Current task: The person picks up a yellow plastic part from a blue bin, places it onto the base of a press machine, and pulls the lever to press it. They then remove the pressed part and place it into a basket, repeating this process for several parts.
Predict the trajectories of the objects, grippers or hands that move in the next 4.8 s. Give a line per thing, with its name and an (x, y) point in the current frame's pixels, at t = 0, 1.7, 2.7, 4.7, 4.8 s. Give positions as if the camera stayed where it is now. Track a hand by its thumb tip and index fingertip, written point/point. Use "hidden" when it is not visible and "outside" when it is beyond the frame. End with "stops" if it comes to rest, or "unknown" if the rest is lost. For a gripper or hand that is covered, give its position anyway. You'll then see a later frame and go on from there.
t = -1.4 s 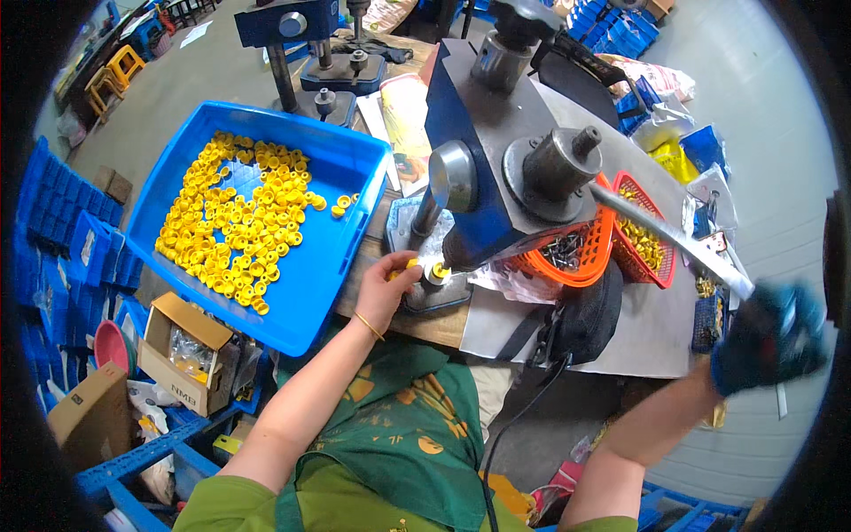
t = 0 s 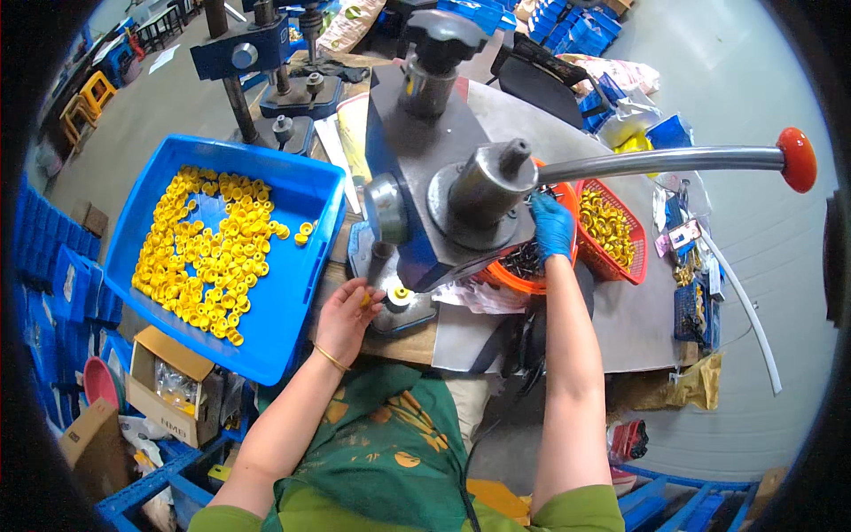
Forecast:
steel press lever with red knob: (678, 160) (686, 204) (670, 151) stops
yellow plastic cap: (366, 301) (387, 306) (381, 290) (397, 291) (404, 290)
left hand: (365, 289)/(366, 282) (398, 311)/(396, 284) (384, 297)/(379, 284) stops
right hand: (535, 202)/(536, 196) (820, 206)/(821, 190) (414, 297)/(415, 278) (441, 297)/(440, 286) (399, 301)/(401, 285)

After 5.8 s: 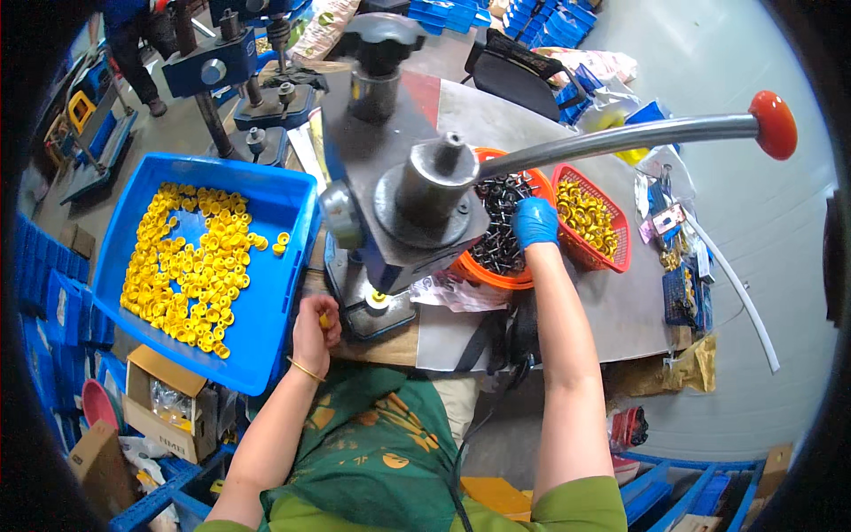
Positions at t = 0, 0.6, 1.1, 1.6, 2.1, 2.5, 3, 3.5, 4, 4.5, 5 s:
steel press lever with red knob: (638, 134) (638, 134) (638, 134) (528, 295) (647, 134) (647, 134) (647, 134) (651, 137) (582, 295) (645, 145) (645, 145)
yellow plastic cap: (324, 321) (329, 311) (332, 304) (335, 297) (345, 298) (368, 300) (372, 294) (368, 296) (368, 296) (391, 289) hidden
left hand: (314, 293)/(332, 308) (346, 311)/(343, 296) (345, 307)/(348, 297) (351, 301)/(350, 288) (360, 304)/(355, 288) (381, 305)/(377, 288) (353, 312)/(350, 298) (359, 313)/(356, 299) (366, 311)/(362, 292) (225, 245)/(221, 232) (239, 231)/(229, 225)
right hand: (526, 208)/(524, 212) (397, 291)/(397, 284) (650, 155)/(626, 116) (576, 362)/(577, 285) (384, 302)/(383, 284) (403, 302)/(405, 286) (379, 304)/(381, 278) (759, 161)/(730, 85) (684, 389)/(683, 289) (395, 297)/(395, 279) (610, 222)/(621, 208)

